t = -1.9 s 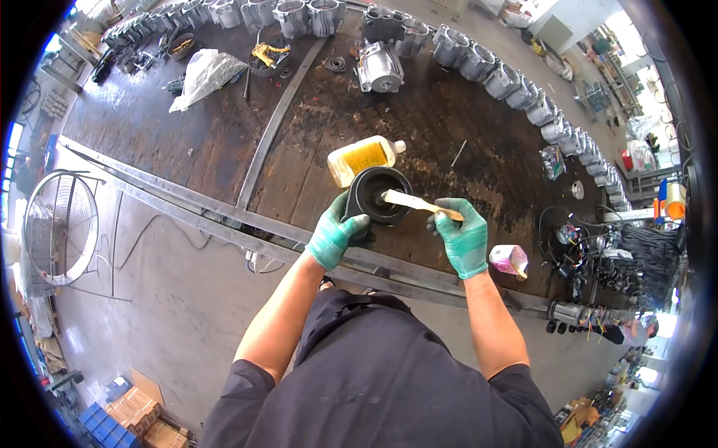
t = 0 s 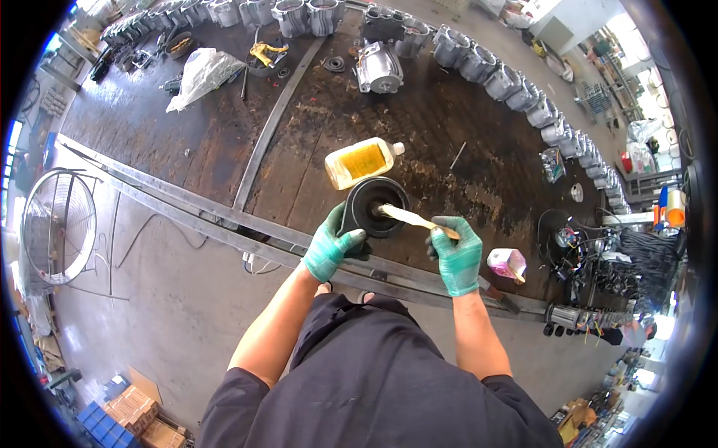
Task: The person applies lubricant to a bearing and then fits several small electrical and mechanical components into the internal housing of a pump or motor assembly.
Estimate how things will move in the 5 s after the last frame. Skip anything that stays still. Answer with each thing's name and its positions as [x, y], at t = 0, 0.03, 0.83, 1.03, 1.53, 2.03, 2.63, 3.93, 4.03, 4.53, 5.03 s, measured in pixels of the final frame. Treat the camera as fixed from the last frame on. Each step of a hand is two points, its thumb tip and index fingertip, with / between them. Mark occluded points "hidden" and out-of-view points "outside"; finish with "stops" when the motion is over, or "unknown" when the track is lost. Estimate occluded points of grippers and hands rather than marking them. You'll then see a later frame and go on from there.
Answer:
black round pump housing: [376, 208] [376, 208] [383, 208] [358, 203] [349, 200] [349, 201] [362, 204] [377, 207] [381, 207] [371, 221] [503, 332]
pale long-handled brush: [413, 220] [413, 220] [394, 164] [378, 165] stops
rust-brown bearing cover plate: hidden hidden hidden hidden [513, 276] [527, 278] [518, 267] [381, 208] [385, 209] [371, 221] [502, 333]
left hand: [366, 230]/[357, 203] [366, 230]/[357, 203] [369, 231]/[363, 208] [343, 228]/[340, 209] [334, 226]/[335, 207] [335, 224]/[334, 203] [350, 229]/[346, 208] [367, 233]/[363, 201] [369, 232]/[368, 203] [351, 250]/[355, 217] [492, 355]/[495, 322]
right hand: [432, 228]/[432, 220] [434, 228]/[434, 220] [408, 164]/[407, 149] [397, 174]/[401, 159] [509, 284]/[520, 280] [527, 273]/[526, 269] [542, 282]/[509, 245] [396, 235]/[400, 206] [404, 247]/[411, 223] [431, 323]/[438, 314] [447, 364]/[451, 358]

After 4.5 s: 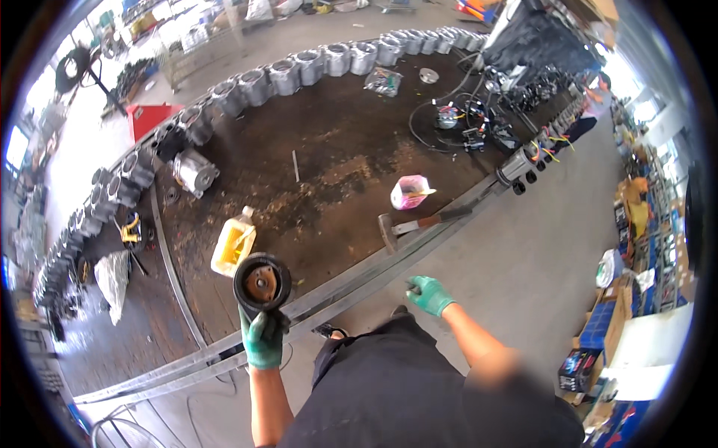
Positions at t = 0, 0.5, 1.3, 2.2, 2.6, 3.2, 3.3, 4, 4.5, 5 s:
black round pump housing: [261, 283] [497, 243] [607, 173] [617, 133] [620, 107] [594, 82] [591, 81] [581, 85] stops
rust-brown bearing cover plate: [261, 283] [500, 243] [608, 173] [618, 132] [620, 107] [595, 82] [591, 81] [582, 85] stops
left hand: [264, 315]/[254, 290] [449, 281]/[430, 252] [585, 189]/[578, 187] [600, 139]/[594, 138] [603, 108]/[599, 107] [580, 77]/[579, 77] [577, 79]/[576, 78] [571, 90]/[569, 88] [568, 87]/[561, 83] [596, 104]/[595, 103]
right hand: [408, 293]/[408, 281] [468, 299]/[467, 292] [500, 377]/[497, 378] [584, 250]/[583, 249] [572, 239]/[571, 237] [594, 199]/[593, 198] [598, 197]/[597, 196] [599, 191]/[598, 193] [593, 189]/[592, 188] [582, 169]/[582, 171]

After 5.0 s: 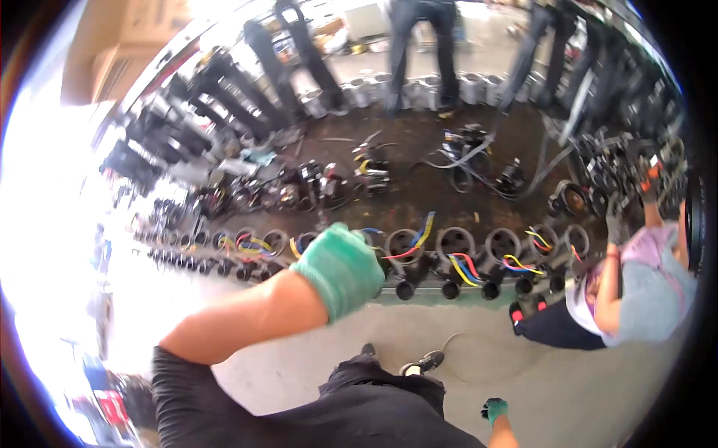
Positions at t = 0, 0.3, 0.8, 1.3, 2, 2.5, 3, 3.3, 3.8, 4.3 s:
left hand: [358, 282]/[352, 277] [226, 385]/[222, 380] [154, 383]/[153, 382] [165, 385]/[165, 388] [156, 352]/[159, 355] [160, 354]/[163, 357] [140, 307]/[143, 308] [131, 274]/[133, 273] [135, 249]/[136, 244] [128, 271]/[129, 267]
right hand: [487, 399]/[485, 401] [465, 356]/[465, 352] [353, 356]/[358, 352] [267, 313]/[272, 312] [158, 285]/[161, 281] [138, 256]/[137, 249] [146, 246]/[148, 241] [141, 240]/[148, 228] [141, 229]/[142, 220] [134, 224]/[134, 216]

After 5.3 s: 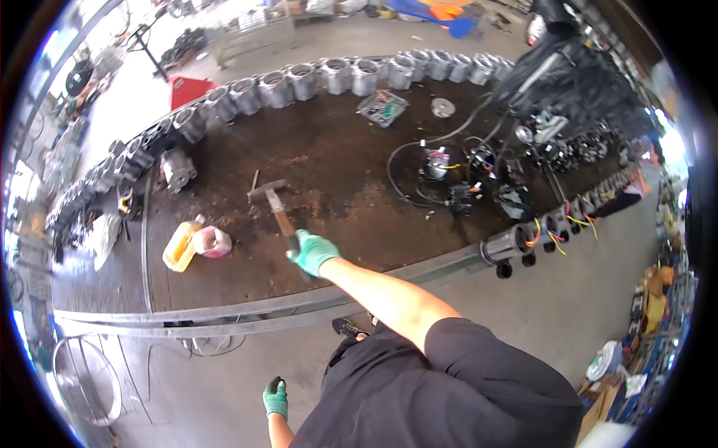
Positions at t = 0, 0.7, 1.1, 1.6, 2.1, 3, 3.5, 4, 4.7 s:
hammer: [279, 213] [261, 191] stops
black motor cap with wires and cord: [461, 198] [461, 198] [461, 198] [426, 181] [530, 205] [471, 149] [467, 163] stops
black motor cap with wires and cord: [435, 164] [435, 164] [435, 164] [435, 164] [435, 164] [435, 164] [435, 164] [438, 163] [482, 192]
black motor cap with capacitor: hidden [512, 168] [512, 168] [512, 168] [512, 168] [506, 148] [503, 138] [518, 162] [518, 162]
left hand: [284, 381]/[280, 376] [316, 349]/[314, 342] [427, 222]/[425, 202] [391, 229]/[393, 214] [507, 230]/[488, 209] [472, 170]/[465, 162] [439, 216]/[437, 200] [441, 198]/[438, 192] [467, 297]/[463, 282]
right hand: [290, 252]/[302, 238] [473, 265]/[471, 254] [524, 264]/[521, 254] [544, 261]/[541, 254] [478, 218]/[466, 203] [498, 145]/[492, 134] [506, 163]/[501, 164] [529, 172]/[521, 167] [495, 219]/[487, 223]

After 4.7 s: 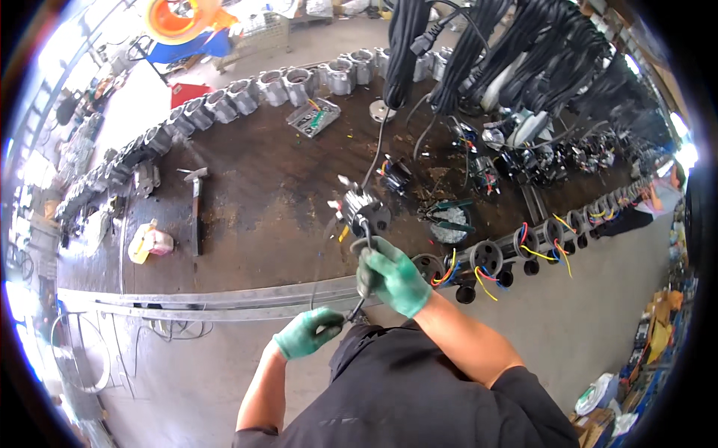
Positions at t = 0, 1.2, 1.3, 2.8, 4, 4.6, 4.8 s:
black motor cap with wires and cord: [366, 213] [406, 302] [405, 302] [392, 291] [391, 242] stops
left hand: [341, 330]/[343, 313] [417, 302]/[410, 258] [417, 302]/[409, 259] [391, 274]/[396, 257] [423, 260]/[425, 251] [434, 270]/[439, 259] [434, 271]/[440, 260]
right hand: [370, 249]/[358, 252] [414, 270]/[409, 263] [415, 269]/[410, 264] [418, 273]/[417, 260] [457, 256]/[449, 249] [458, 272]/[452, 262] [461, 264]/[452, 256]

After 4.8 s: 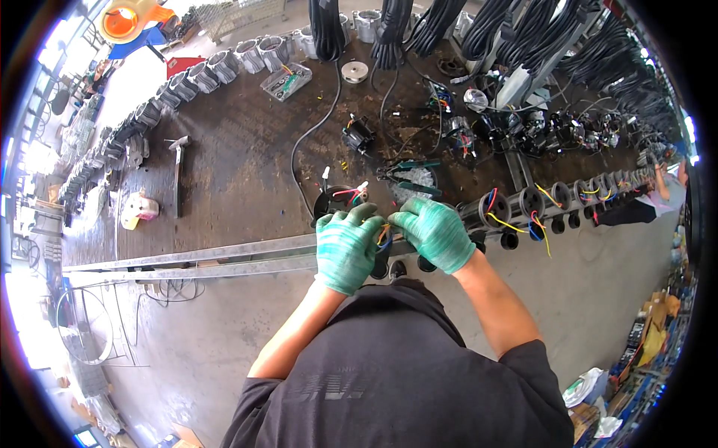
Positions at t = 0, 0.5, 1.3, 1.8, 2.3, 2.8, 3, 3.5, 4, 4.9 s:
green-handled pliers: [411, 179] [411, 179] [411, 179] [411, 179] [411, 179] [411, 179] [411, 179] [411, 179] [400, 176] [493, 215]
right hand: [408, 227]/[396, 217] [401, 235]/[395, 226] [398, 235]/[394, 240] [401, 244]/[395, 231] [403, 228]/[397, 221] [401, 235]/[394, 232] [398, 239]/[385, 228] [388, 237]/[390, 230] [419, 186]/[407, 164] [504, 234]/[498, 189]

